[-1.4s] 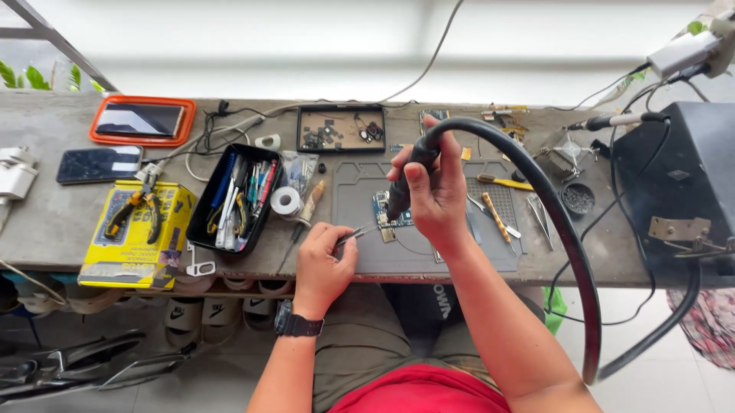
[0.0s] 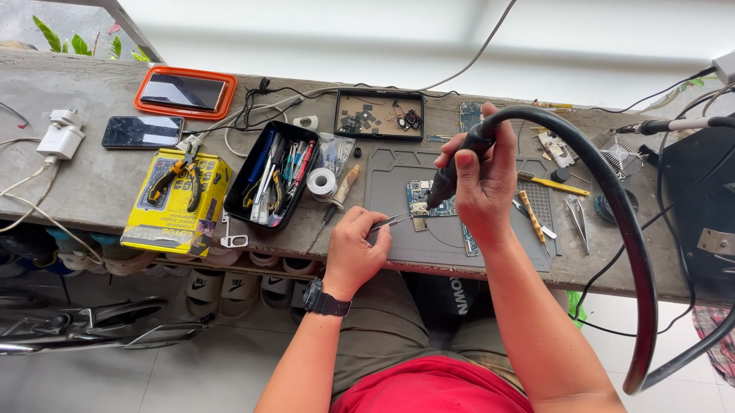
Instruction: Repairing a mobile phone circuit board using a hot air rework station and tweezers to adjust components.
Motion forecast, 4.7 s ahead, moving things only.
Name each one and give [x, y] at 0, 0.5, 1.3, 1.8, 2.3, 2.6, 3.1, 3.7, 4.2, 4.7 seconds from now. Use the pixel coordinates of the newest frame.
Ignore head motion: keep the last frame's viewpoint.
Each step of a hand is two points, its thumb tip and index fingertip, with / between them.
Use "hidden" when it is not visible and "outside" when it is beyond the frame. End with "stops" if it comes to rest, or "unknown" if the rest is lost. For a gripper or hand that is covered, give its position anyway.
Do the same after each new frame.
black hot air gun with hose: [464, 161] [451, 158] [456, 158] [445, 163] [462, 157] [452, 158] [458, 154] [451, 157] [454, 152] [455, 152]
left hand: [385, 228]/[387, 222] [386, 230]/[388, 225] [386, 231]/[388, 226] [385, 231]/[387, 225] [376, 226]/[378, 227] [373, 226]/[375, 233] [382, 224]/[387, 236] stops
right hand: [464, 155]/[491, 108] [455, 153]/[483, 108] [461, 149]/[489, 105] [449, 155]/[474, 109] [470, 148]/[497, 103] [459, 147]/[486, 104] [462, 141]/[484, 101] [457, 144]/[478, 105] [461, 139]/[482, 100] [462, 138]/[483, 100]

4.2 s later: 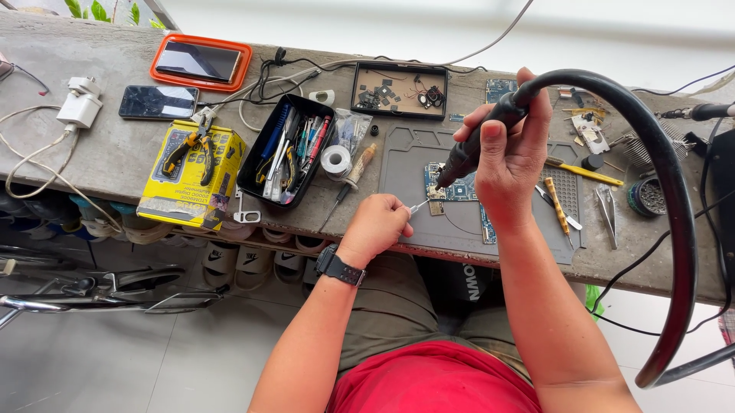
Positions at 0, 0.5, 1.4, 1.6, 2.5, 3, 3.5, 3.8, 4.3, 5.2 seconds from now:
black hot air gun with hose: [485, 134] [486, 135] [483, 148] [489, 146] [485, 135] [476, 133] [471, 142] [470, 151] stops
right hand: [494, 120]/[521, 77] [495, 120]/[522, 77] [489, 137]/[522, 91] [496, 138]/[530, 89] [484, 129]/[521, 83] [478, 127]/[512, 80] [472, 137]/[503, 87] [471, 143]/[501, 93] stops

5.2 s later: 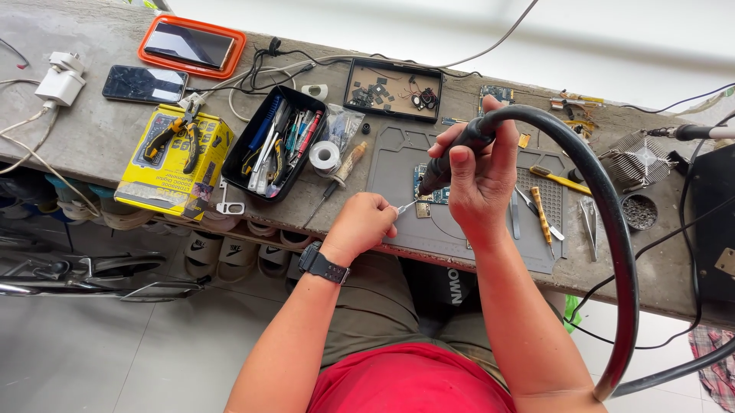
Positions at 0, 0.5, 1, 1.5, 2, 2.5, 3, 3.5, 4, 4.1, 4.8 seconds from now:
black hot air gun with hose: [458, 155] [462, 156] [471, 157] [471, 151] [471, 147] [468, 145] [472, 143] [475, 142] [470, 148] [472, 147] [460, 136]
pointed metal tweezers: [401, 210] [401, 211] [374, 176] [389, 179] [389, 189] stops
left hand: [392, 214]/[394, 226] [392, 214]/[394, 226] [371, 187]/[365, 181] [383, 194]/[379, 187] [386, 202]/[386, 197] [383, 197]/[388, 203] [386, 196]/[392, 208] [385, 199]/[391, 207] [384, 195]/[388, 204] stops
right hand: [458, 149]/[490, 102] [463, 151]/[497, 104] [478, 153]/[514, 103] [479, 148]/[515, 98] [478, 143]/[513, 95] [476, 141]/[507, 96] [480, 140]/[510, 96] [483, 141]/[514, 96] [477, 147]/[503, 102] [479, 145]/[508, 101] [465, 132]/[492, 89]

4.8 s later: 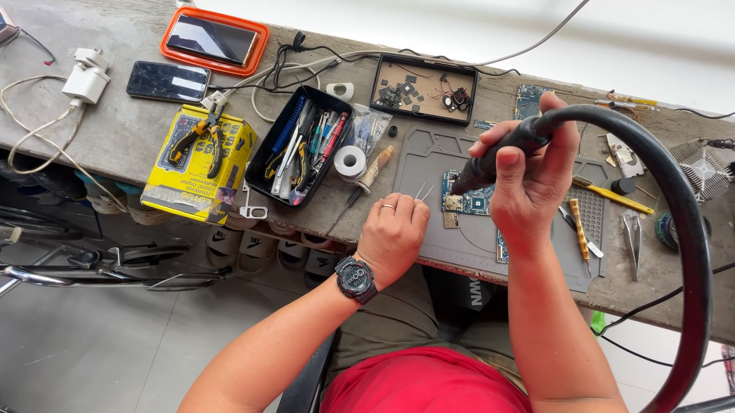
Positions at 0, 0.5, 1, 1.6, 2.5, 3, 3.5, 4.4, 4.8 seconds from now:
black hot air gun with hose: [503, 154] [502, 156] [502, 156] [500, 154] [496, 150] [501, 150] [522, 149] [508, 167] [510, 165]
left hand: [408, 207]/[416, 211] [410, 206]/[416, 212] [414, 208]/[412, 204] [418, 205]/[410, 199] [419, 206]/[411, 200] [418, 205]/[410, 201] [419, 205]/[411, 199] [419, 205]/[408, 202] [410, 203]/[404, 189]
right hand: [510, 150]/[545, 103] [509, 150]/[539, 102] [511, 150]/[538, 104] [508, 147]/[537, 99] [503, 144]/[532, 95] [510, 143]/[542, 96] [533, 143]/[566, 95] [515, 162]/[547, 114] [519, 161]/[549, 112]

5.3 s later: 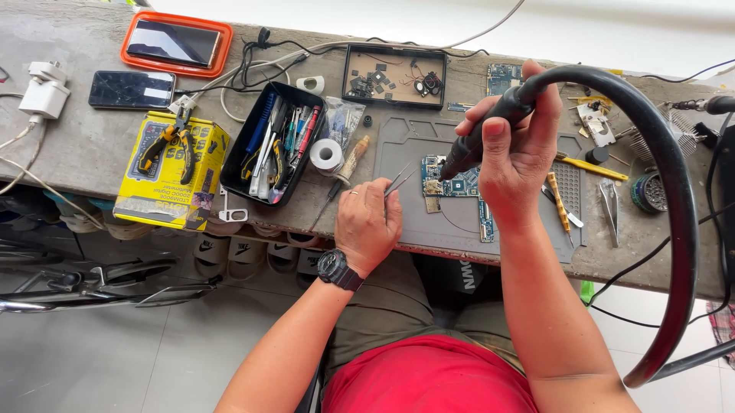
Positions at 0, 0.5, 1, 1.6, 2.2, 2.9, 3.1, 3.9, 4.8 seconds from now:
black hot air gun with hose: [488, 128] [469, 134] [473, 146] [479, 145] [479, 134] [477, 144] [481, 142] stops
pointed metal tweezers: [395, 185] [397, 185] [393, 186] [397, 193] [400, 203] [394, 184] [397, 190] [395, 188] [397, 203]
left hand: [392, 194]/[388, 184] [395, 195]/[390, 187] [390, 194]/[387, 190] [390, 201]/[388, 198] [392, 208]/[390, 207] [383, 195]/[383, 192] [389, 195]/[385, 206] [385, 203]/[383, 201] [392, 212]/[387, 212]
right hand: [495, 121]/[525, 69] [476, 127]/[501, 77] [473, 143]/[510, 87] [486, 139]/[511, 87] [486, 128]/[515, 77] [484, 138]/[510, 85] [490, 137]/[521, 84] [488, 126]/[516, 76] [489, 129]/[514, 79]

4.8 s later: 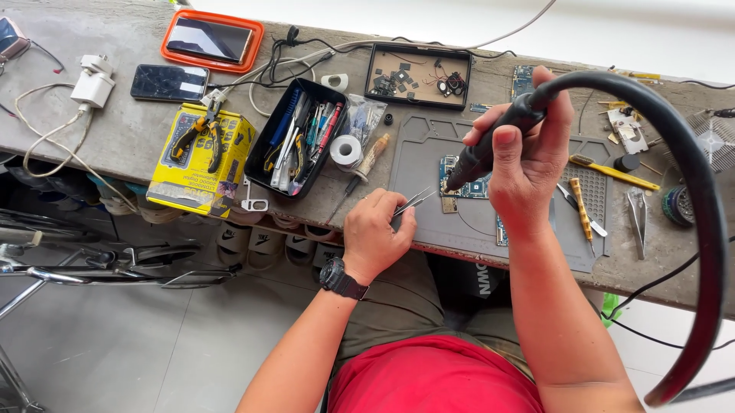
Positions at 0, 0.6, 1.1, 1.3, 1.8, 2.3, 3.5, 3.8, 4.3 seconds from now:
black hot air gun with hose: [498, 135] [502, 127] [521, 133] [521, 141] [499, 147] [516, 140] [507, 136] [500, 136] [504, 145]
right hand: [507, 127]/[536, 78] [510, 118]/[542, 68] [531, 126]/[561, 75] [527, 137]/[571, 83] [501, 143]/[541, 90] [522, 136]/[564, 82] [510, 134]/[553, 76] [504, 134]/[543, 79] [512, 140]/[552, 85]

